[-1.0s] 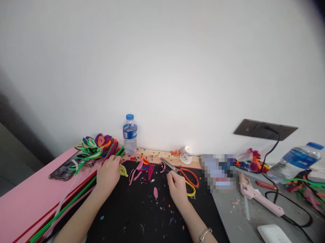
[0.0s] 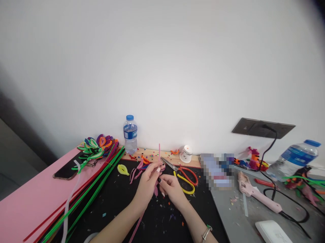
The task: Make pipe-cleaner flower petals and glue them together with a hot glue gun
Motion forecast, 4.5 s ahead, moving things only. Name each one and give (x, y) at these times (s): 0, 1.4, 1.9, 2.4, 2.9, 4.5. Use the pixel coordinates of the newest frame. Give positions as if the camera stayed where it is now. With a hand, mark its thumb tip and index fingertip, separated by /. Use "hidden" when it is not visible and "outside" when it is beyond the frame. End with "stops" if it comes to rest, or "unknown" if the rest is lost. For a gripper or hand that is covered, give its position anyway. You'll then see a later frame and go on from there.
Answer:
pink pipe cleaner: (148, 201) (153, 193) stops
large bundle of multicolored pipe cleaners: (85, 192) (86, 182) (112, 205) (116, 204) (109, 205) hidden
left hand: (161, 169)/(163, 164) (106, 168)/(104, 168) (133, 186)/(139, 184) (139, 188)/(145, 186) (141, 203)/(142, 203) unknown
right hand: (160, 179)/(160, 188) (168, 174)/(169, 182) (152, 191)/(150, 190) (164, 177)/(167, 182) (170, 173)/(175, 180) (190, 164)/(190, 168)

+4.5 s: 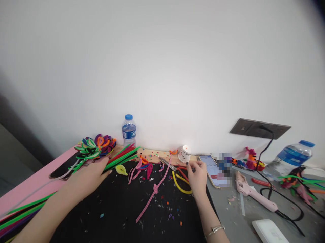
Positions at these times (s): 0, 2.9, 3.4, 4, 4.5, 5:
pink pipe cleaner: (154, 192) (154, 192) (154, 192) (165, 200) (165, 195) (165, 195)
large bundle of multicolored pipe cleaners: hidden (83, 186) (78, 178) (77, 186) stops
small bunch of red and green pipe cleaners: hidden hidden hidden (106, 171) (108, 175) (120, 183)
black pipe cleaner: hidden hidden hidden (113, 182) (113, 182) (143, 158)
right hand: (188, 164)/(188, 168) (189, 165)/(187, 164) (174, 173)/(170, 169) (170, 178)/(168, 174) (125, 181)/(121, 173) (145, 155)/(144, 151)

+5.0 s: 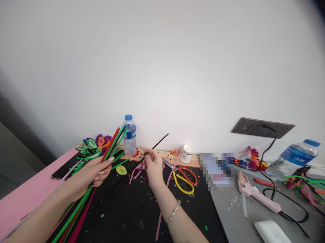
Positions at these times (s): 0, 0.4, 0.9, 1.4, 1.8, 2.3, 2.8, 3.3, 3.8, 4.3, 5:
small bunch of red and green pipe cleaners: (120, 183) (129, 189) (141, 187) (146, 190) (148, 191) (148, 192) (148, 191) (147, 191) (147, 191) (145, 190) (150, 190)
black pipe cleaner: (142, 159) (150, 184) (148, 189) hidden hidden hidden hidden hidden hidden (161, 194) hidden
right hand: (145, 156)/(144, 151) (153, 170)/(160, 165) (156, 167)/(159, 171) (162, 160)/(168, 165) (163, 158)/(168, 162) (166, 154)/(169, 159) (167, 154)/(171, 157) (169, 153)/(173, 157) (171, 153)/(175, 157) (182, 150)/(184, 153) (164, 157)/(168, 160)

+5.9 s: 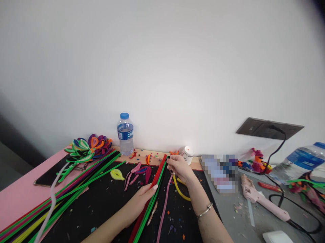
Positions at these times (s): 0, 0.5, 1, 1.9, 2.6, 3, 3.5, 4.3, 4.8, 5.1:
left hand: (158, 185)/(159, 189) (157, 184)/(161, 191) (161, 189)/(164, 200) (157, 183)/(162, 192) (156, 182)/(162, 186) (157, 184)/(162, 188) (156, 182)/(161, 191) (155, 182)/(158, 190) (155, 182)/(157, 190) (155, 179)/(154, 188)
right hand: (165, 160)/(171, 164) (167, 159)/(172, 163) (167, 158)/(172, 163) (169, 157)/(175, 163) (165, 160)/(170, 164) (165, 158)/(169, 163) (164, 161)/(166, 164) (162, 159)/(161, 155) (162, 160)/(159, 160) (178, 161)/(181, 164)

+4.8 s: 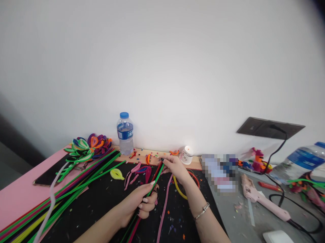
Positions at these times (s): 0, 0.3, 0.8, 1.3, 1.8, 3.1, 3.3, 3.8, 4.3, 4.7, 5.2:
pink pipe cleaner: (166, 201) (166, 201) (164, 201) (149, 204) (143, 203) (142, 209) (146, 205) (148, 196) (158, 186) (144, 195) (148, 188)
small bunch of red and green pipe cleaners: (146, 200) (144, 199) (144, 197) (145, 197) (145, 202) (146, 202) (150, 201) (150, 194) (154, 192) (143, 193) (143, 203)
left hand: (156, 181)/(157, 190) (155, 179)/(154, 187) (153, 177)/(154, 186) (157, 182)/(157, 187) (156, 187)/(149, 199) (158, 187)/(156, 193) (160, 194)/(160, 201) (158, 188)/(156, 194) (155, 181)/(158, 199) (145, 170)/(152, 199) (152, 186)/(148, 200)
right hand: (163, 159)/(159, 159) (178, 161)/(182, 163) (170, 161)/(173, 164) (157, 165)/(161, 169) (163, 153)/(161, 162) (163, 152)/(163, 162) (171, 148)/(173, 158) (157, 156)/(156, 167) (162, 155)/(161, 172) (152, 177)/(159, 182) (145, 188)/(151, 192)

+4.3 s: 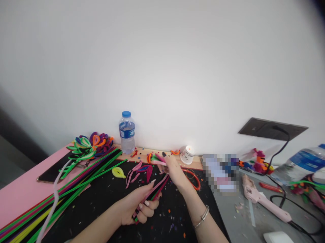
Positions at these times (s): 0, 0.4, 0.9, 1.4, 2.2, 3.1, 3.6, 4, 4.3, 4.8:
pink pipe cleaner: (159, 185) (146, 194) (150, 187) (154, 180) hidden hidden hidden hidden hidden hidden
small bunch of red and green pipe cleaners: (155, 190) (145, 191) (144, 201) (149, 194) (150, 189) (149, 200) (144, 198) stops
scissors with red and yellow handles: (184, 175) (184, 175) (184, 175) (184, 175) (184, 175) (184, 175) (180, 176) (178, 174) (187, 165) (187, 174)
left hand: (156, 180)/(159, 197) (147, 169)/(154, 198) (153, 185)/(149, 198) (158, 193)/(160, 194) (159, 183)/(153, 196) (160, 188)/(155, 195) (152, 174)/(154, 188) (153, 173)/(152, 191) stops
right hand: (164, 155)/(162, 172) (153, 175)/(161, 181) (147, 187)/(152, 191) (158, 156)/(154, 168) (147, 172)/(146, 170) (147, 169)/(148, 178) (193, 188)/(188, 179) (187, 185)/(186, 182) (188, 171)/(186, 173) (185, 180)/(186, 179)

